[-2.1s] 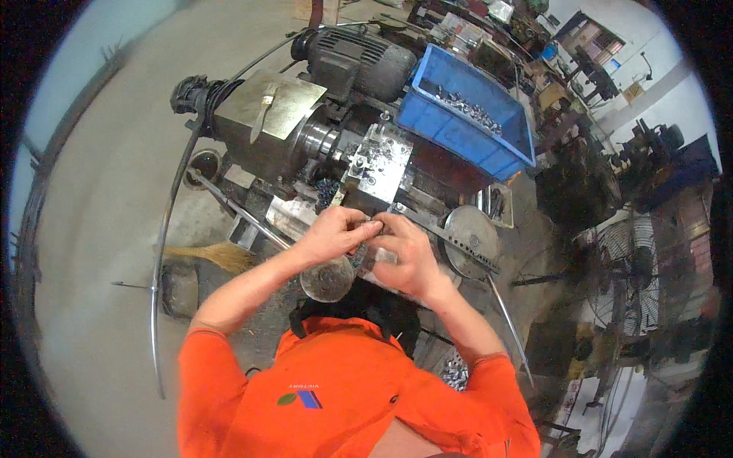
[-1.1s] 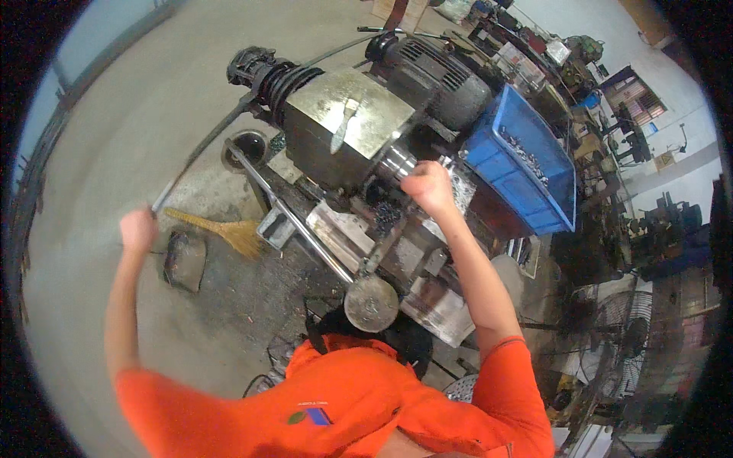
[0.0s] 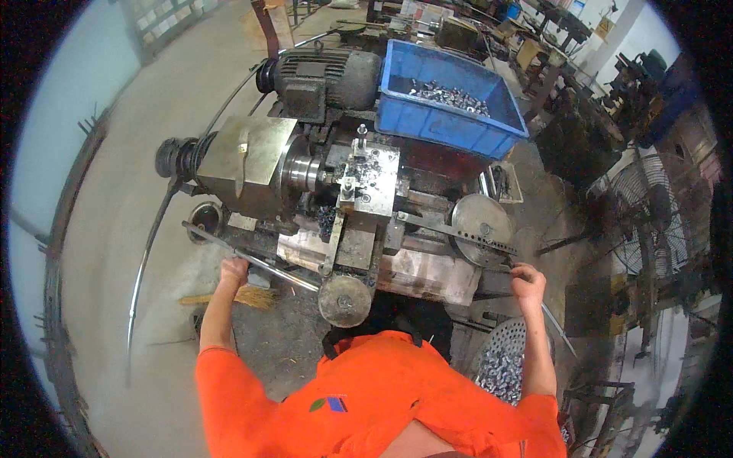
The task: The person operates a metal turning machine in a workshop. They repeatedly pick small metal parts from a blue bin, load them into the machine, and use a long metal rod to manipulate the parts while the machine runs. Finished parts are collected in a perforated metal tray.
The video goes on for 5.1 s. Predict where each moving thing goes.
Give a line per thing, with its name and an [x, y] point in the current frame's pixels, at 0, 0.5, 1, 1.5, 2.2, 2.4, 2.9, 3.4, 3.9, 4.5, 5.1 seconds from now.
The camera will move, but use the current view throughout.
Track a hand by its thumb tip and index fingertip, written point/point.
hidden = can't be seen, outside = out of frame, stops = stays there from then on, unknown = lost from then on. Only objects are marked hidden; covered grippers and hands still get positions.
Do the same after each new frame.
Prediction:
long curved steel clamp lever: [148, 246] [148, 246] [148, 246] [148, 246] [148, 246] [148, 246] [148, 246] [148, 246] [149, 270] [186, 274] [185, 245]
steel feed lever with large disc hub: [550, 314] [530, 308] [497, 329] [499, 324] [544, 299] stops
left hand: [246, 274]/[244, 267] [210, 234]/[212, 240] [219, 232]/[217, 232] [216, 232]/[218, 243] [235, 263]/[229, 262] [255, 273]/[245, 271] [259, 276]/[249, 273] [187, 264]/[181, 253] [152, 287]/[147, 296] [194, 306]/[189, 313] [195, 278]/[194, 278]
right hand: [517, 282]/[515, 271] [530, 333]/[536, 332] [480, 359]/[476, 359] [489, 358]/[491, 355] [507, 318]/[525, 298] [489, 326]/[495, 312] [498, 304]/[499, 293] [358, 193]/[350, 177] [328, 193]/[329, 187] [331, 194]/[336, 186] [438, 127]/[436, 102]

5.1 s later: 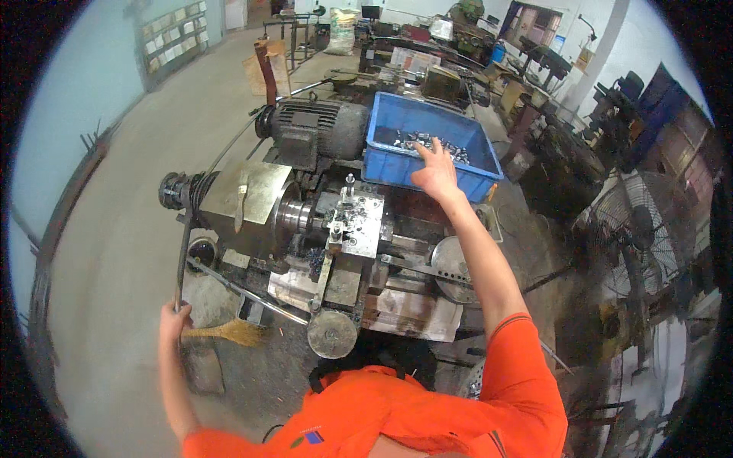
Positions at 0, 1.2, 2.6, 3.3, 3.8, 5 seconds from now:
long curved steel clamp lever: [181, 275] [165, 253] [177, 293] [147, 270] [159, 287] [159, 287]
steel feed lever with large disc hub: [550, 353] [550, 353] [550, 353] [550, 353] [550, 353] [474, 354]
small shiny metal part: hidden [469, 391] [316, 216] [321, 220] stops
left hand: [188, 307]/[187, 307] [172, 306]/[168, 301] [184, 332]/[175, 329] [150, 292]/[144, 288] [232, 310]/[230, 300] [218, 268]/[217, 271]
right hand: [418, 175]/[416, 151] [467, 401]/[468, 393] [319, 227]/[323, 223] [340, 240]/[338, 229] [492, 315]/[494, 302] [465, 390]/[461, 386]

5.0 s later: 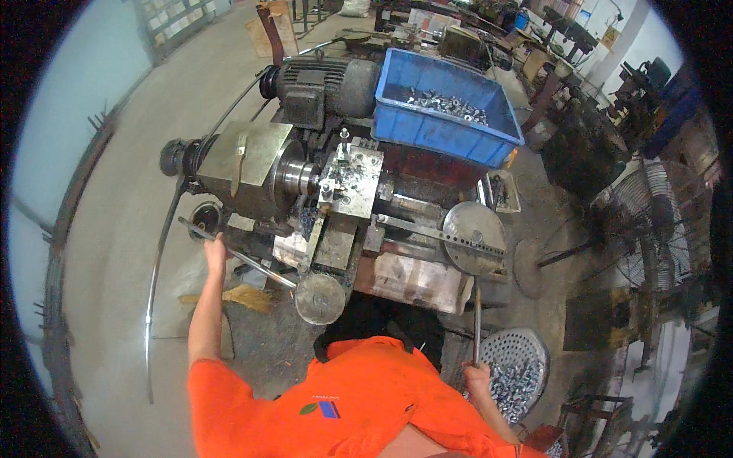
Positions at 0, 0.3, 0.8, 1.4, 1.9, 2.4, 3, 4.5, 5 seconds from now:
long curved steel clamp lever: [157, 258] [157, 258] [157, 258] [157, 258] [157, 258] [152, 261] [178, 263] [176, 221] [176, 221]
steel feed lever with large disc hub: [478, 332] [486, 331] [543, 305] [546, 312] stops
left hand: [221, 232]/[221, 236] [218, 231]/[219, 240] [217, 242]/[222, 248] [258, 281]/[248, 276] [248, 287]/[242, 284] [157, 281]/[148, 280] [183, 292]/[177, 295] [171, 258]/[174, 256] [165, 254]/[171, 255]
right hand: [467, 369]/[464, 365] [480, 365]/[482, 360] [518, 311]/[539, 293] [499, 311]/[505, 295] [366, 201]/[352, 168] [341, 167]/[335, 136] [313, 193]/[316, 186] [490, 383]/[492, 374] [485, 378]/[487, 370]

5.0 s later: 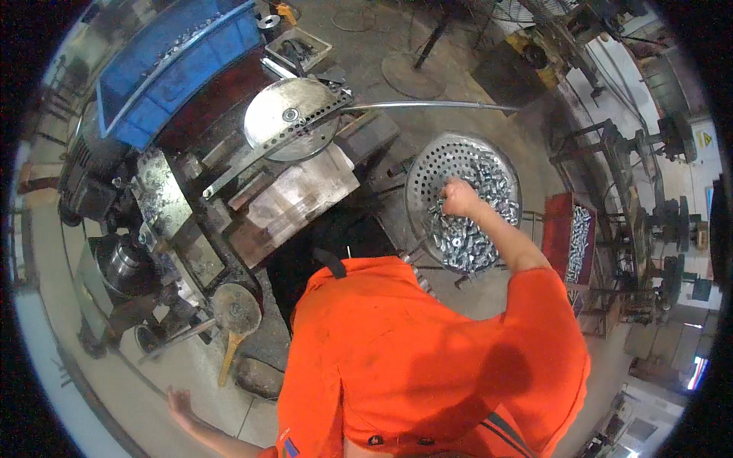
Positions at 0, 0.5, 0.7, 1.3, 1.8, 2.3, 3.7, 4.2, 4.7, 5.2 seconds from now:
steel feed lever with large disc hub: [433, 104] [433, 104] [433, 104] [433, 104] [433, 104] [433, 104] [433, 104] [436, 106] [397, 182] [399, 177]
small shiny metal part: [443, 194] [442, 187] [406, 166] [198, 263] [166, 284] [140, 234] stops
left hand: [165, 391]/[168, 385] [173, 390]/[169, 388] [163, 384]/[151, 380] [186, 255]/[210, 252] [172, 281]/[176, 282] [190, 412]/[184, 414] [207, 336]/[199, 333] [159, 349]/[166, 347] [160, 337]/[163, 336] [162, 337]/[168, 337]
right hand: [449, 206]/[444, 197] [442, 197]/[438, 182] [414, 196]/[402, 173] [254, 282]/[208, 274] [205, 285]/[187, 287] [155, 238]/[155, 231] [335, 133]/[321, 121] [446, 118]/[451, 109] [418, 207]/[417, 207] [424, 203]/[422, 195]

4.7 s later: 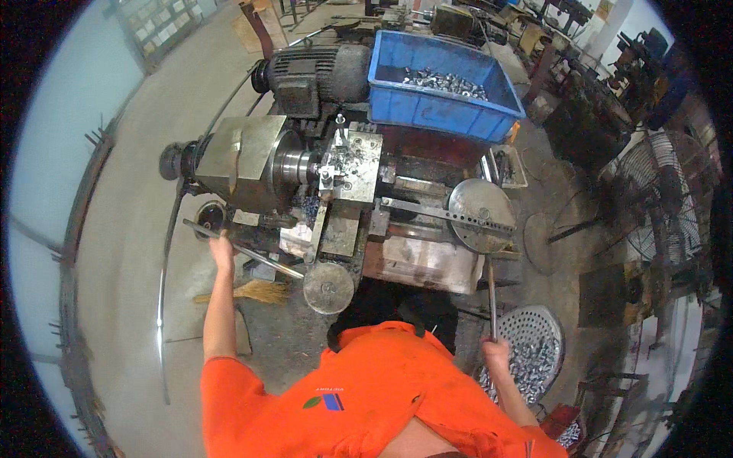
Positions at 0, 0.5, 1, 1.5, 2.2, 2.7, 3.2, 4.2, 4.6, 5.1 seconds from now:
long curved steel clamp lever: [165, 252] [165, 252] [165, 252] [165, 252] [165, 252] [179, 252] [184, 246] [175, 224] [175, 224] [187, 247]
steel feed lever with large disc hub: [494, 315] [498, 313] [563, 283] stops
small shiny metal part: hidden hidden hidden hidden hidden hidden hidden [503, 357] [504, 348] [445, 221]
left hand: [226, 229]/[228, 231] [225, 230]/[229, 236] [224, 234]/[230, 240] [267, 263]/[260, 268] [207, 254]/[203, 247] [181, 285]/[181, 298] [197, 268]/[198, 263] [174, 252]/[181, 258] [174, 256]/[181, 261] [197, 265]/[195, 262]
right hand: [486, 343]/[484, 342] [492, 344]/[495, 338] [538, 281]/[559, 263] [477, 317]/[480, 305] [360, 190]/[354, 172] [308, 190]/[310, 178] [410, 111]/[406, 86] [496, 370]/[501, 360] [499, 363]/[502, 354] [451, 257]/[441, 232]

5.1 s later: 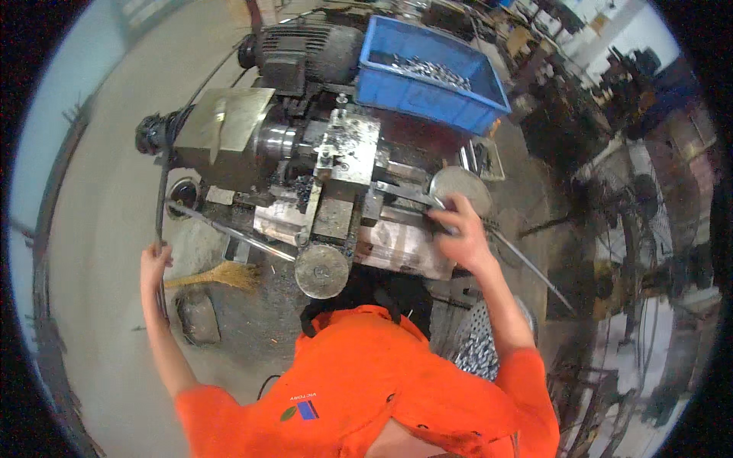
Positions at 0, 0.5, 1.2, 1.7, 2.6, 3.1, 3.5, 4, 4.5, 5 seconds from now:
long curved steel clamp lever: [159, 229] [160, 249] [130, 227] [137, 230] stops
steel feed lever with large disc hub: [535, 269] [535, 269] [535, 269] [535, 269] [479, 298] [471, 301] [514, 281] [535, 267] stops
small shiny metal part: [438, 206] [305, 143] stops
left hand: [169, 249]/[166, 246] [175, 293]/[163, 291] [117, 271]/[114, 267] [237, 257]/[228, 250] [201, 209]/[206, 217] [202, 208]/[205, 215] [206, 208]/[211, 217] [229, 246]/[216, 244] [234, 256]/[224, 253] [155, 233]/[152, 226]
right hand: [442, 241]/[433, 216] [310, 162]/[312, 154] [309, 154]/[311, 150] [464, 224]/[462, 210] [477, 329]/[477, 329] [463, 335]/[462, 333] [517, 298]/[526, 292] [475, 301]/[487, 282] [475, 286]/[476, 273] [346, 166]/[344, 151]

